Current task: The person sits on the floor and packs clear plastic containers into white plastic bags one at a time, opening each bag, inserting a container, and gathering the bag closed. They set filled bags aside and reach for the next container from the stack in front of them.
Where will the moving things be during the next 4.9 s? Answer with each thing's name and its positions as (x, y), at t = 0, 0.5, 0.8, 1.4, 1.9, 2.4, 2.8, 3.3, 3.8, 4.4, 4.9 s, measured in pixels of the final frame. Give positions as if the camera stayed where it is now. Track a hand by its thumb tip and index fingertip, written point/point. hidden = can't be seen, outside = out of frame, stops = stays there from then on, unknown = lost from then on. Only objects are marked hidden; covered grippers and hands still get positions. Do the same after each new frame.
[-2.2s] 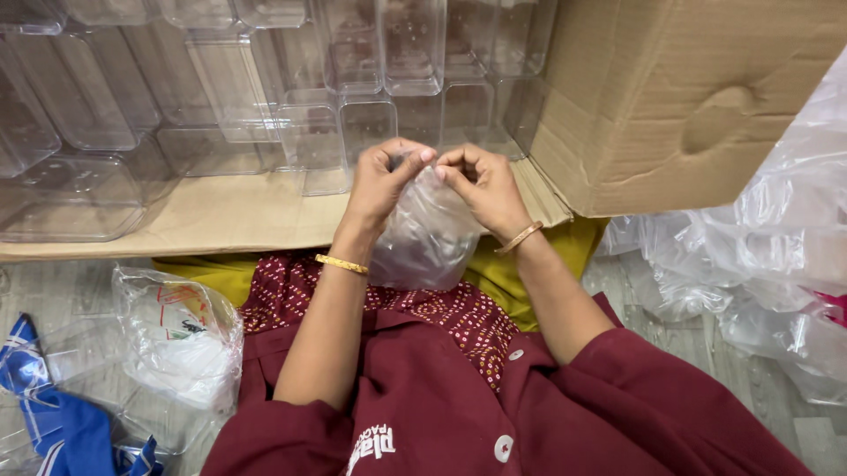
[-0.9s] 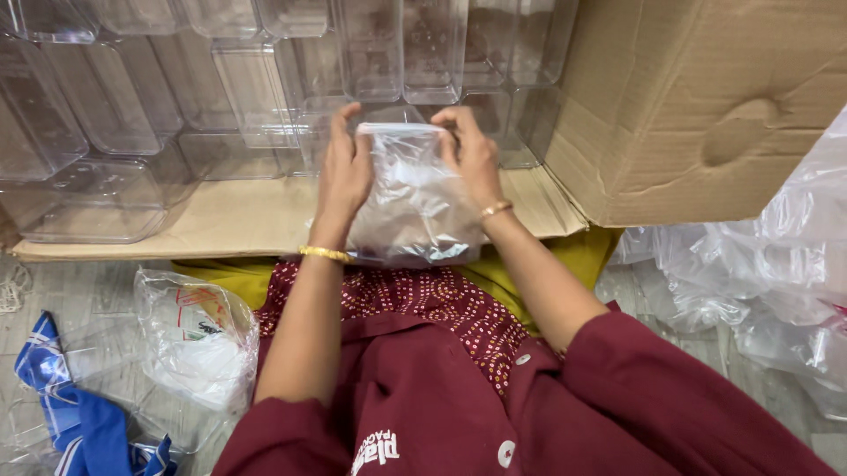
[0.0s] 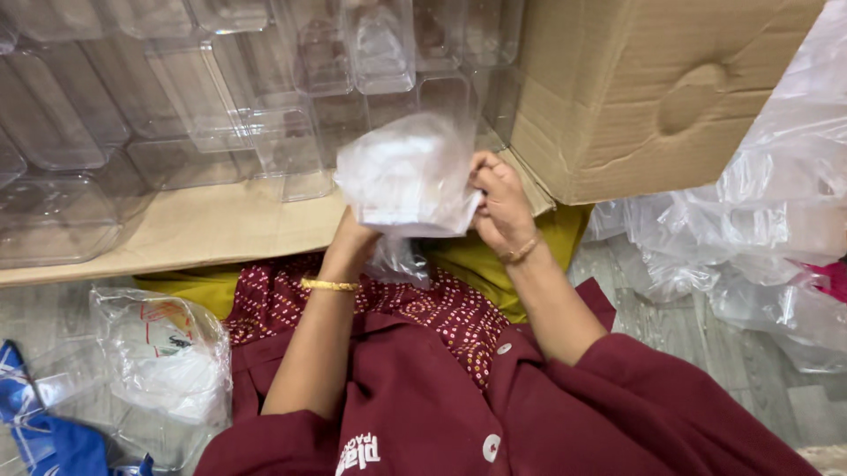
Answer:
thin clear plastic bag: (408, 175) (443, 209) (655, 253) (651, 240) (662, 224) hidden hidden hidden hidden hidden hidden
clear plastic container: (410, 185) (449, 212) (655, 257) (653, 240) (662, 227) hidden hidden hidden hidden hidden hidden
thin clear plastic bag: (400, 260) (416, 280) (418, 243) (432, 222) (426, 253) (425, 246) (421, 244) (414, 221) (386, 219) (333, 174) (314, 200)
clear plastic container: (294, 151) (294, 151) (294, 151) (294, 151) (294, 151) (294, 151) (294, 151) (294, 151) (294, 151) (294, 151) (285, 132)
left hand: (403, 189)/(404, 167) (470, 198)/(469, 174) (457, 172)/(455, 144) (435, 163)/(430, 123) (447, 191)/(455, 179) (452, 183)/(456, 175) (445, 183)/(441, 160) (422, 155)/(427, 141) (383, 151)/(384, 137) (270, 138)/(261, 148) (253, 128)/(258, 113)
right hand: (468, 178)/(465, 166) (483, 269)/(525, 177) (697, 299)/(683, 260) (660, 252)/(648, 259) (605, 241)/(697, 243) (631, 218)/(726, 216) (642, 223)/(722, 225) (553, 155)/(547, 139) (404, 173)/(403, 170) (360, 117)/(354, 112) (338, 126)/(307, 93)

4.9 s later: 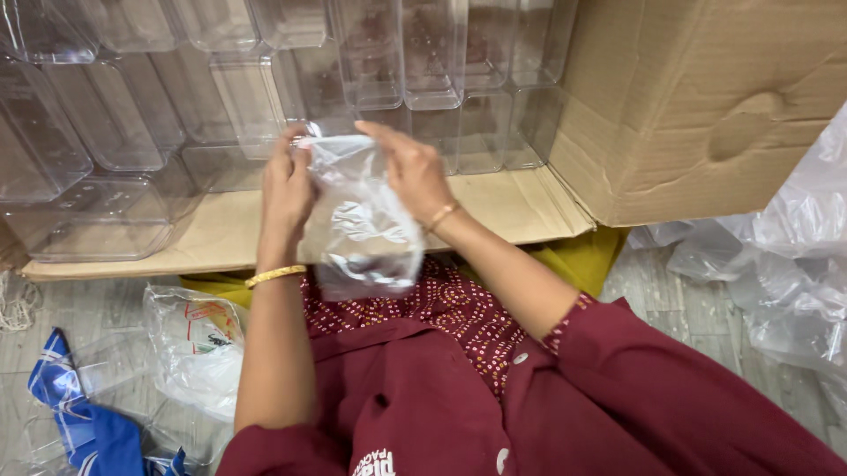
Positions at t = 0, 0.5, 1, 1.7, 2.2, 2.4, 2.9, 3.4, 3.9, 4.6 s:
thin clear plastic bag: (360, 218) (397, 158) (344, 218) (728, 240) hidden hidden hidden hidden hidden hidden
clear plastic container: (336, 152) (396, 188) (351, 216) (727, 242) hidden hidden hidden hidden hidden hidden
clear printed packet with buffalo logo: (196, 350) (196, 350) (196, 350) (196, 350) (196, 350) (196, 350) (196, 350) (231, 356) (358, 287) (379, 278)
bundle of white plastic bags: (206, 381) (206, 381) (206, 381) (206, 381) (206, 381) (206, 381) (206, 381) (222, 383) (347, 303) (373, 272)
left hand: (308, 149)/(313, 134) (361, 182)/(366, 178) (398, 189)/(411, 179) (419, 194)/(427, 191) (418, 193)/(427, 191) (420, 193)/(429, 189) (292, 222)/(295, 201) (204, 312)/(189, 290) (319, 204)/(298, 160) (336, 203)/(333, 206)
right hand: (388, 150)/(364, 120) (424, 171)/(416, 161) (398, 260)/(392, 180) (762, 241)/(749, 227) (757, 214)/(742, 220) (783, 227)/outside (471, 173)/(468, 152) (459, 185)/(455, 176) (487, 155)/(475, 144) (427, 262)/(397, 209)

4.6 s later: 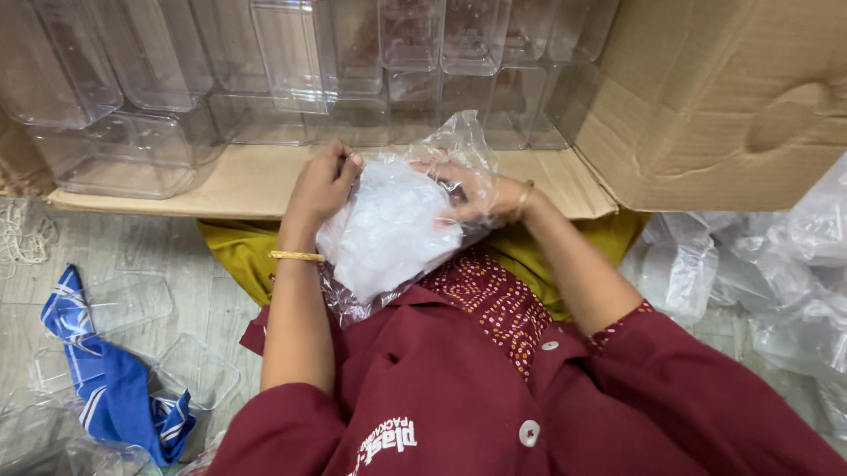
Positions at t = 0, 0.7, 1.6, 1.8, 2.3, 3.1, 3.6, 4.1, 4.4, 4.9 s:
clear printed packet with buffalo logo: (401, 218) (411, 229) (201, 342) stops
bundle of white plastic bags: (388, 227) (443, 176) (482, 149) (480, 149) (480, 142) (469, 163) (448, 255) (418, 280) (384, 149) (386, 155)
bundle of white plastic bags: hidden hidden hidden hidden hidden hidden (524, 116) (565, 112) (529, 282) (449, 254)
left hand: (357, 158)/(353, 161) (355, 156)/(350, 162) (80, 278)/(75, 273) (214, 172)/(216, 143) (440, 160)/(431, 132) (429, 147)/(438, 153) (437, 220)/(424, 227) (388, 210)/(389, 217) (329, 124)/(347, 121) (333, 132)/(351, 126)
right hand: (441, 224)/(416, 170) (506, 124)/(494, 124) (543, 112)/(525, 106) (540, 113)/(523, 106) (537, 112)/(514, 106) (518, 119)/(512, 110) (511, 124)/(515, 115) (597, 83)/(594, 81) (506, 199)/(487, 198) (470, 188)/(467, 186)

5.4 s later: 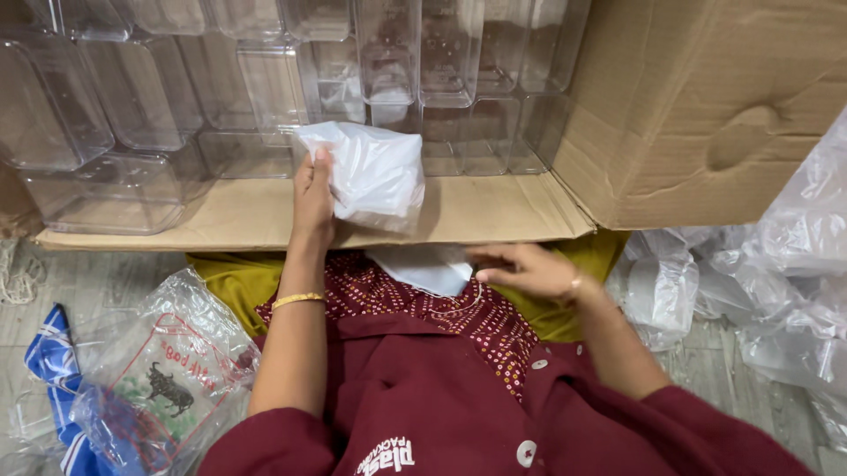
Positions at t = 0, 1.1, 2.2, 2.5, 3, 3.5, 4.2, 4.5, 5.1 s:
bundle of white plastic bags: (371, 175) (404, 221) (409, 219) (408, 207) (411, 206) (418, 204) (398, 197) (345, 142) (404, 177)
thin clear plastic bag: hidden hidden hidden hidden hidden (436, 150) (442, 124) (462, 85) (496, 152)
clear plastic container: (450, 53) (450, 53) (450, 53) (450, 53) (450, 53) (450, 53) (450, 53) (452, 36) (475, 119)
left hand: (322, 148)/(339, 142) (362, 156)/(373, 150) (397, 173)/(413, 158) (399, 150)/(406, 118) (401, 135)/(404, 138) (405, 118)/(393, 126) (377, 78)/(375, 88) (412, 17)/outside (440, 84)/(448, 83)
right hand: (484, 276)/(476, 254) (453, 231)/(434, 206) (437, 165)/(424, 154) (428, 154)/(424, 150) (434, 141)/(435, 143) (439, 132)/(437, 125) (504, 87)/(497, 97) outside (508, 84)/(502, 84)

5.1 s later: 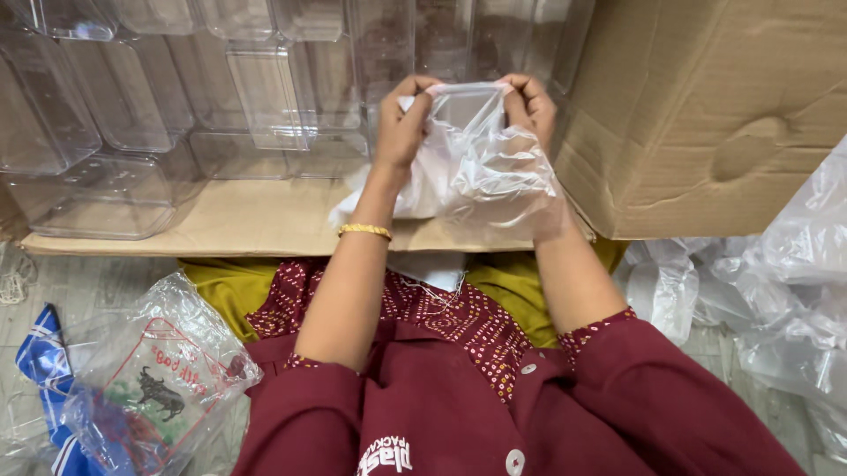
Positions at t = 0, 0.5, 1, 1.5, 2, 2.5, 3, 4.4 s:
bundle of white plastic bags: (397, 185) (381, 210) (408, 238) (422, 228) (429, 238) (410, 235) (284, 146) (389, 247)
thin clear plastic bag: (492, 161) (496, 177) (805, 235) (812, 256) hidden hidden hidden hidden
clear plastic container: (471, 126) (496, 172) (808, 239) (812, 259) hidden hidden hidden hidden
thin clear plastic bag: hidden hidden hidden hidden (460, 186) (441, 192) (397, 85) (781, 167)
clear plastic container: (384, 48) (384, 48) (384, 48) (384, 48) (384, 48) (384, 48) (389, 45) (782, 174)
left hand: (435, 90)/(443, 89) (453, 104)/(439, 109) (421, 128)/(428, 124) (415, 128)/(436, 136) (438, 156)/(443, 149) (392, 122)/(400, 137) (343, 25)/outside (425, 145)/(426, 154)
right hand: (505, 89)/(500, 89) (502, 115)/(460, 126) outside (717, 227)/(814, 243) (477, 163)/(477, 156) (494, 119)/(487, 143) (438, 17)/outside (842, 239)/(829, 216)

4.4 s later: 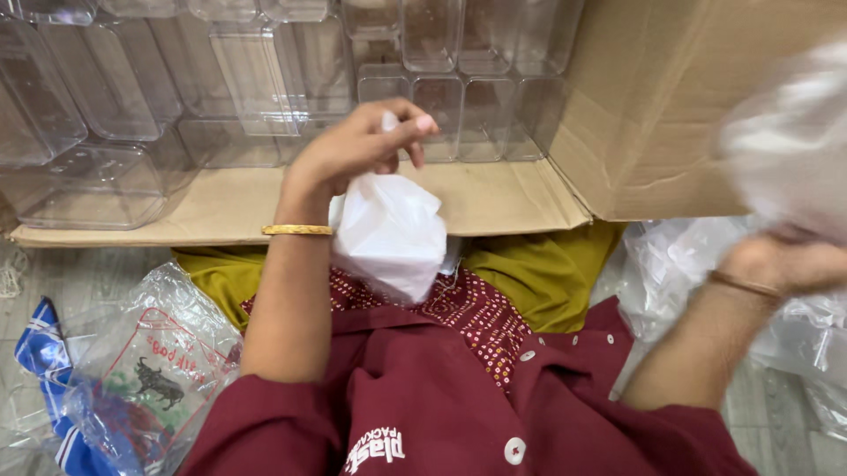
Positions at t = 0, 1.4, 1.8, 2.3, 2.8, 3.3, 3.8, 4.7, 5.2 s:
bundle of white plastic bags: (388, 235) (413, 223) (374, 256) (342, 278) (399, 221) (393, 233) (371, 236) (408, 221) (409, 220)
thin clear plastic bag: hidden (432, 176) (427, 227) (375, 228) (425, 123) (426, 105) (439, 199) outside hidden
clear plastic container: (315, 138) (315, 138) (315, 138) (352, 159) (422, 117) (425, 142) (436, 217) outside hidden
left hand: (423, 128)/(424, 138) (419, 145)/(405, 151) (372, 182)/(366, 192) (330, 185)/(330, 179) (390, 86)/(401, 77) (394, 141)/(394, 137) (422, 115)/(412, 109) (399, 147)/(407, 142) (404, 140)/(411, 136)
right hand: outside/(840, 196) (454, 149)/(453, 147) (487, 161)/(476, 173) (409, 172)/(403, 160) (463, 80)/(457, 72) (455, 143)/(461, 125) (467, 116)/(447, 129) outside (425, 158)/(423, 146)

